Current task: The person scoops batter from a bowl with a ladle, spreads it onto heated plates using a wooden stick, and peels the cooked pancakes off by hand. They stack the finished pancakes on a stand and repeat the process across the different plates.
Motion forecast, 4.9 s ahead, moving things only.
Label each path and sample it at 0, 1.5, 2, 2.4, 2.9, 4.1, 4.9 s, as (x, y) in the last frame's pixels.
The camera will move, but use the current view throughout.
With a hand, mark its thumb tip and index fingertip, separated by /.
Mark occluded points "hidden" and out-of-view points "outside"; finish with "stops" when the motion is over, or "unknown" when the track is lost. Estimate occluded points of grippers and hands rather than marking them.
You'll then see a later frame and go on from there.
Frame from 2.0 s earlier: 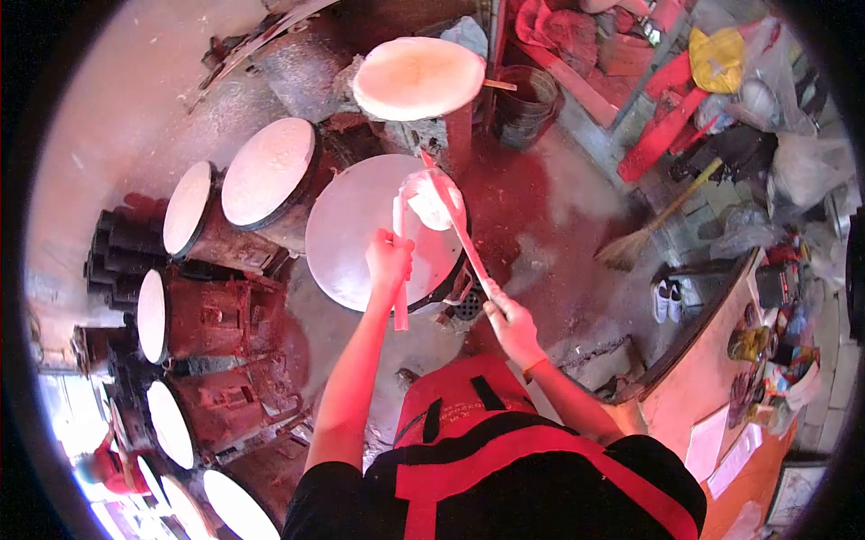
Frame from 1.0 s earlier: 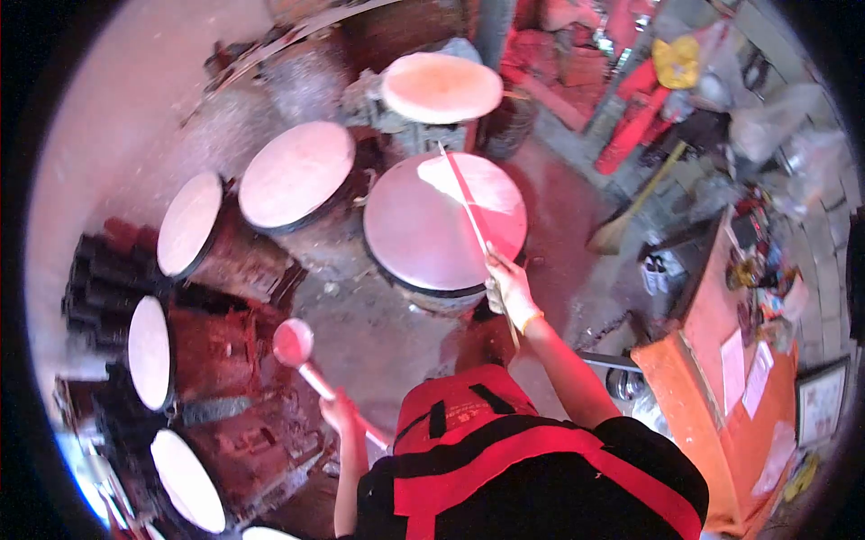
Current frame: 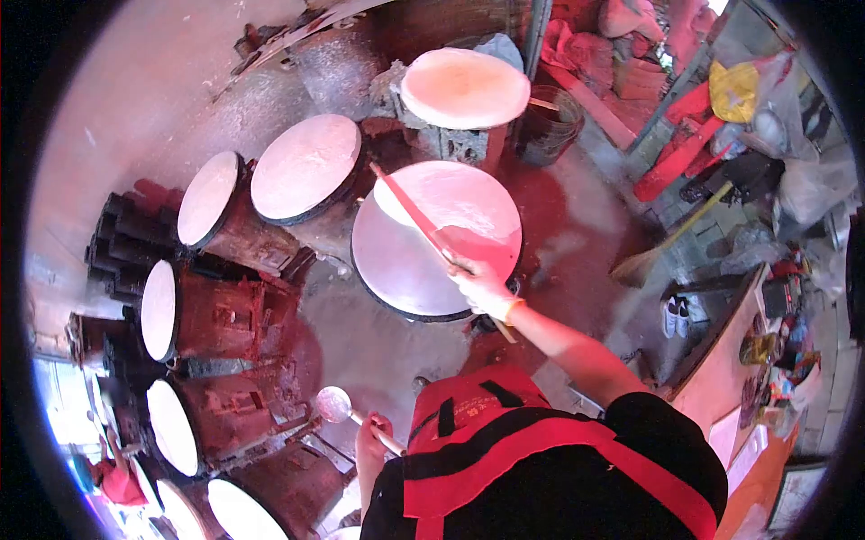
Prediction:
ladle with white handle: (357, 418) (362, 456) (306, 438) (298, 467) (311, 437) (381, 384) (399, 308)
flat wooden spreading stick: (438, 247) (495, 249) (393, 302) (367, 311) (397, 338) (465, 296) (493, 298)
left hand: (372, 415)/(371, 420) (386, 471)/(390, 468) (317, 442)/(317, 452) (309, 470)/(313, 474) (324, 444)/(333, 439) (389, 400)/(394, 398) (404, 319)/(403, 321)
right hand: (456, 269)/(450, 259) (539, 290)/(527, 279) (393, 340)/(385, 336) (361, 328)/(367, 318) (401, 358)/(405, 340) (477, 323)/(477, 310) (494, 349)/(497, 332)

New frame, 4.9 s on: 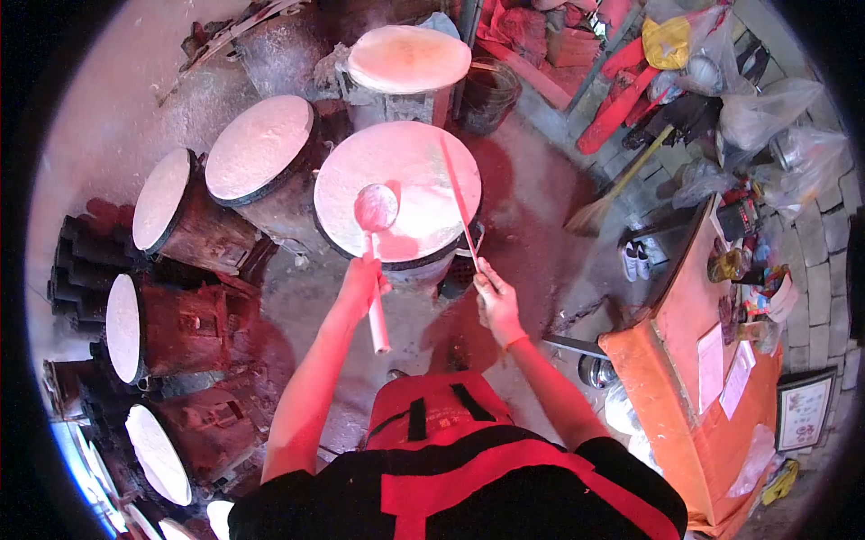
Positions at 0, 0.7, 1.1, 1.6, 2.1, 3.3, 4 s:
ladle with white handle: (373, 251) (343, 307) (328, 387) (269, 405) (253, 397) (243, 394) (252, 398)
flat wooden spreading stick: (465, 227) (418, 247) (291, 412) (265, 431) (248, 423) (240, 420) (249, 425)
left hand: (379, 261)/(379, 265) (349, 311)/(352, 319) (328, 393)/(344, 394) (273, 409)/(278, 409) (254, 401)/(259, 399) (243, 397)/(248, 395) (252, 401)/(257, 400)
right hand: (475, 277)/(474, 262) (463, 285)/(460, 264) (353, 392)/(347, 377) (351, 288)/(362, 283) (353, 285)/(365, 284) (393, 271)/(393, 273) (366, 286)/(368, 286)

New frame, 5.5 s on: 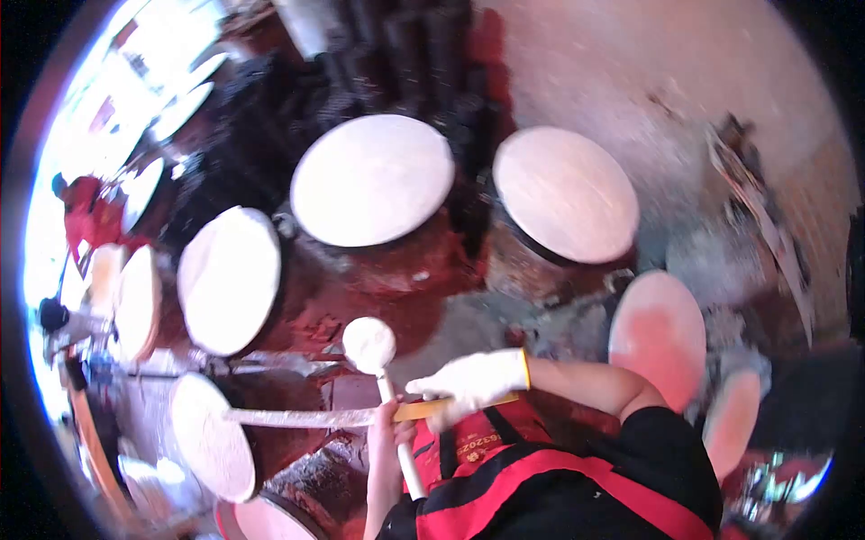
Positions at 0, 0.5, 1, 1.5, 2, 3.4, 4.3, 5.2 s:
ladle with white handle: (387, 391) (323, 412) (352, 402) (357, 397) (357, 400) (215, 424) (153, 434) (192, 230)
flat wooden spreading stick: (365, 417) (327, 431) (352, 424) (350, 418) (349, 421) (148, 277) (152, 227) (255, 197)
thin round cooked pancake: (228, 281) (228, 281) (228, 281) (228, 281) (228, 281) (206, 242) (144, 284) (145, 277)
left hand: (388, 402)/(398, 402) (327, 419)/(336, 416) (348, 412)/(358, 410) (356, 407)/(364, 405) (356, 411)/(364, 409) (218, 427)/(220, 419) (155, 436)/(158, 431) (195, 243)/(191, 243)
right hand: (440, 413)/(416, 385) (502, 326)/(508, 328) (542, 346)/(550, 350) (552, 351)/(559, 355) (558, 353)/(563, 358) (161, 272)/(169, 271) (154, 249)/(162, 246) (291, 199)/(281, 194)

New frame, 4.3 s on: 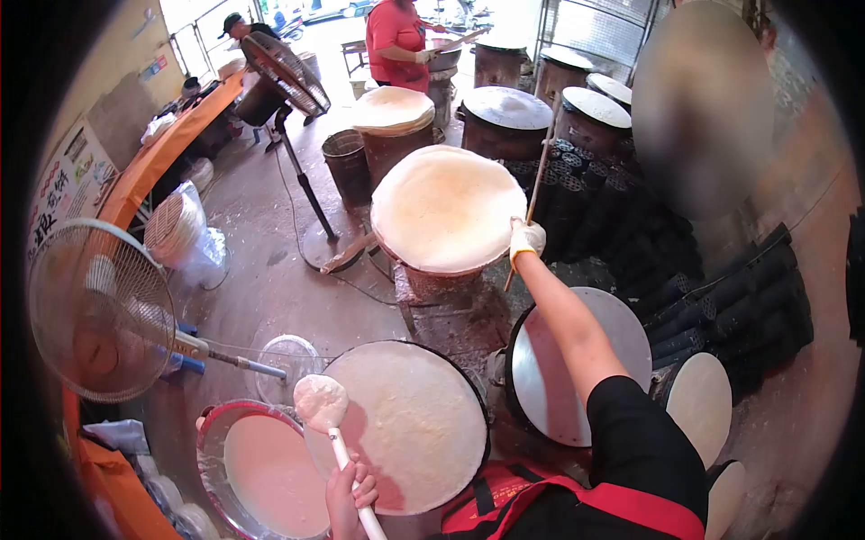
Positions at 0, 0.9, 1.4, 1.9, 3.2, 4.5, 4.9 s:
ladle with white handle: (341, 452) (664, 399) (666, 329) (541, 485) outside (514, 539) outside
flat wooden spreading stick: (534, 196) (688, 414) (653, 385) (622, 375) (668, 391) (658, 396) (612, 462)
left hand: (348, 465)/(355, 459) (657, 419)/(652, 409) (654, 349)/(653, 343) (551, 486)/(549, 489) (538, 529)/(542, 530) (529, 534)/(526, 531) outside
right hand: (513, 217)/(518, 222) (696, 451)/(694, 431) (649, 402)/(653, 385) (616, 388)/(621, 374) (675, 399)/(665, 388) (657, 419)/(648, 409) (610, 510)/(619, 490)

